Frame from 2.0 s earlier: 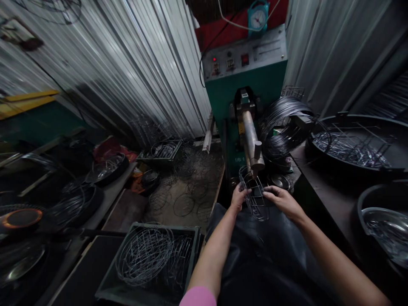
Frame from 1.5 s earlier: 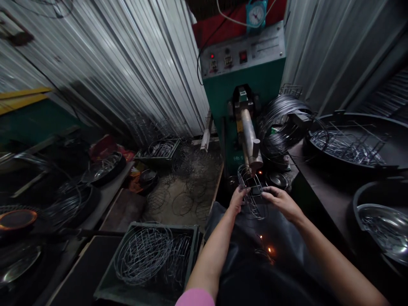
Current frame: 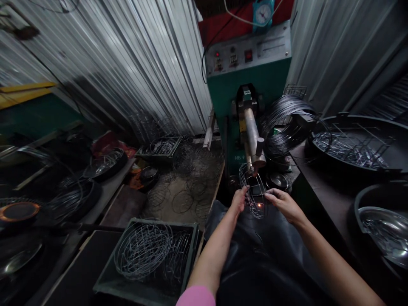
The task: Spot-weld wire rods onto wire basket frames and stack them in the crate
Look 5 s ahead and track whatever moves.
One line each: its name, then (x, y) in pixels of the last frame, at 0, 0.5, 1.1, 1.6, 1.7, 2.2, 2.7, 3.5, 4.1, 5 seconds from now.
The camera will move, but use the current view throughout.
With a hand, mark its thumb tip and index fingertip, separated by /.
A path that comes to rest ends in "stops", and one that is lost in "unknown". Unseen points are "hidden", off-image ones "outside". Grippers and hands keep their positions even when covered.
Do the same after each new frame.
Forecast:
left hand: (248, 183)/(249, 188) (247, 182)/(250, 187) (247, 195)/(242, 184) (253, 200)/(248, 185) (253, 198)/(247, 184) (250, 196)/(247, 183) (253, 198)/(247, 183) (254, 196)/(248, 182) (254, 192)/(247, 180) (253, 190)/(246, 181)
right hand: (264, 191)/(264, 195) (264, 194)/(263, 194) (267, 203)/(266, 204) (266, 191)/(265, 194) (264, 187)/(263, 190) (262, 189)/(262, 190) (261, 183)/(260, 185) (265, 191)/(263, 190) (262, 188)/(262, 191) (262, 184)/(262, 186)

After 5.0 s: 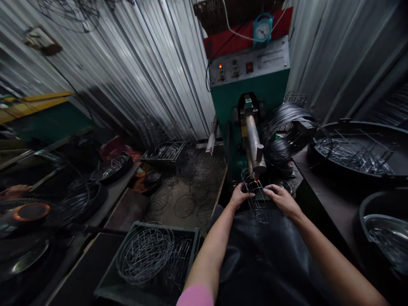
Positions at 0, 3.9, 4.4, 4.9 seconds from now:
left hand: (254, 195)/(248, 186) outside (190, 283)/(190, 277) (203, 281)/(201, 273)

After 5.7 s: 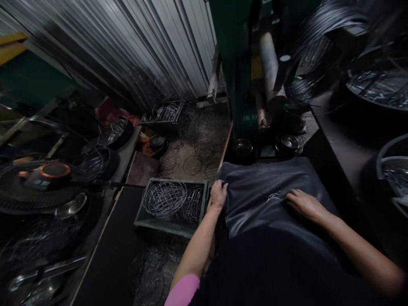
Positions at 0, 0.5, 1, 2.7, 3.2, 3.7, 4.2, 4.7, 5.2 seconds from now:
bunch of short bent wire rods: hidden hidden hidden outside outside (299, 188) (266, 198) (268, 200) (270, 200)
left hand: (226, 183)/(224, 182) (245, 194)/(247, 186) (247, 199)/(250, 194) (247, 196)/(248, 192) (248, 196)/(249, 191) (248, 196)/(249, 191) (258, 208)/(258, 199) (258, 203)/(265, 195) (265, 205)/(267, 196)
right hand: (287, 200)/(286, 202) (281, 203)/(276, 198) outside outside outside (298, 191)/(297, 190) (281, 204)/(272, 190) (279, 205)/(275, 201) (281, 205)/(278, 207)

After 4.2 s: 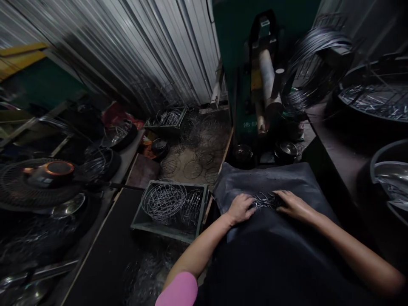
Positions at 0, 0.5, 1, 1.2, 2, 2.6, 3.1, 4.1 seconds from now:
left hand: (256, 210)/(257, 201) (257, 206)/(264, 198) (264, 208)/(265, 199) (263, 203)/(263, 203) (265, 203)/(264, 198) (255, 203)/(253, 201) (246, 201)/(246, 200) (252, 200)/(251, 201)
right hand: (279, 207)/(271, 193) (277, 208)/(274, 204) (279, 208)/(277, 210) (285, 209)/(277, 208) (282, 202)/(276, 204) (298, 207)/(292, 208) (294, 207)/(292, 210) (274, 205)/(267, 198)

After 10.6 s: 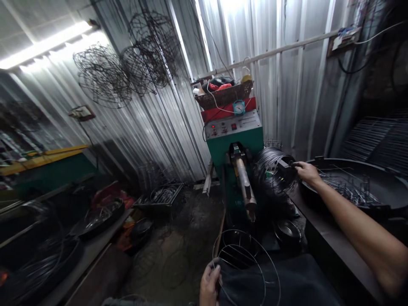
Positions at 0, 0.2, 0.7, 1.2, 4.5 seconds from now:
round wire frame with crossbars: (246, 268) (248, 268) (246, 264) (244, 274) (259, 272)
left hand: (219, 265)/(220, 260) (220, 266)/(220, 260) (219, 268)/(220, 264) (218, 271)/(219, 265) (239, 261)/(234, 256)
right hand: (296, 166)/(292, 164) (293, 162)/(291, 160) (273, 161)/(274, 164) (292, 167)/(289, 164) unknown

